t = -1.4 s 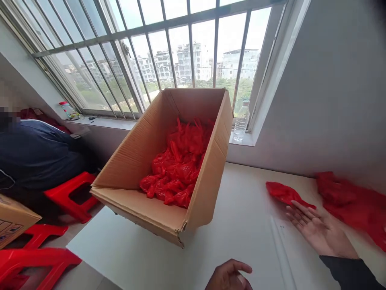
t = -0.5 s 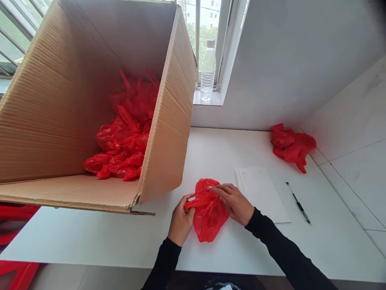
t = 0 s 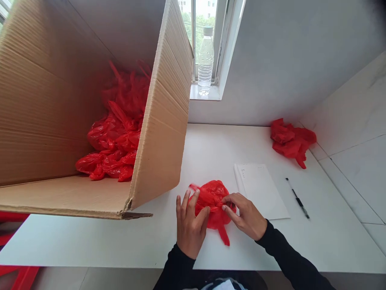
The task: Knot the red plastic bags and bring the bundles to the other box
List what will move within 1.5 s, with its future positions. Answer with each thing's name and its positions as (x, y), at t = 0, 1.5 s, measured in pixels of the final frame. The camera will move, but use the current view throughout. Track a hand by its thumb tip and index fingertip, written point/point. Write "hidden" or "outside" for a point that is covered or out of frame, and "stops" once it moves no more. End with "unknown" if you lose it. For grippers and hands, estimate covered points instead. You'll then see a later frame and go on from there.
left hand: (204, 212)/(209, 209) (193, 228)/(189, 224)
right hand: (227, 205)/(224, 206) (252, 218)/(256, 224)

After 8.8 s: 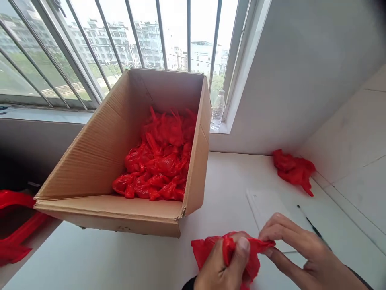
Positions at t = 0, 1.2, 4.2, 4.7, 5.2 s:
red plastic bag: (224, 254) (229, 258) hidden hidden (153, 159)
red plastic bag: hidden hidden (303, 163) (310, 161) (289, 195)
left hand: (241, 237)/(252, 249) (207, 270)/(209, 240) unknown
right hand: (268, 248)/(262, 253) (260, 235)/(260, 240) (280, 199)/(276, 196) (289, 165)/(290, 164) (282, 238)/(275, 214)

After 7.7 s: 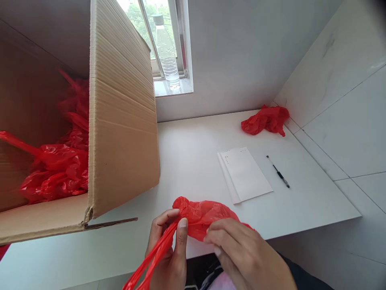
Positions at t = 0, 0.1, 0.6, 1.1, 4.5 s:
red plastic bag: (205, 217) (203, 219) (205, 223) (203, 225) (200, 233)
left hand: (183, 218)/(177, 214) (183, 218)/(177, 213) (190, 225)/(187, 222) (163, 225)/(166, 203) (168, 240)/(156, 212)
right hand: (224, 256)/(209, 252) (220, 244)/(208, 243) (220, 218)/(209, 211) (212, 207)/(207, 210) (215, 240)/(208, 219)

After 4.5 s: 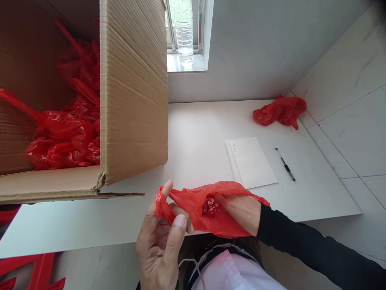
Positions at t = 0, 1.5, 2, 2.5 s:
red plastic bag: (211, 209) (231, 226) (229, 230) (228, 211)
left hand: (179, 213)/(167, 186) (210, 201)/(215, 192) (211, 189)/(229, 207) (210, 200)/(218, 189)

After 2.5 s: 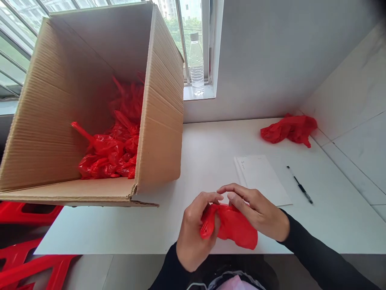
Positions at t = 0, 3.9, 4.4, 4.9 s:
red plastic bag: (234, 225) hidden hidden (119, 164)
red plastic bag: (274, 132) (274, 132) (273, 122) (245, 146)
right hand: (229, 193)/(217, 194) (238, 204)/(233, 210) (263, 133)/(265, 132) (248, 160)/(242, 152)

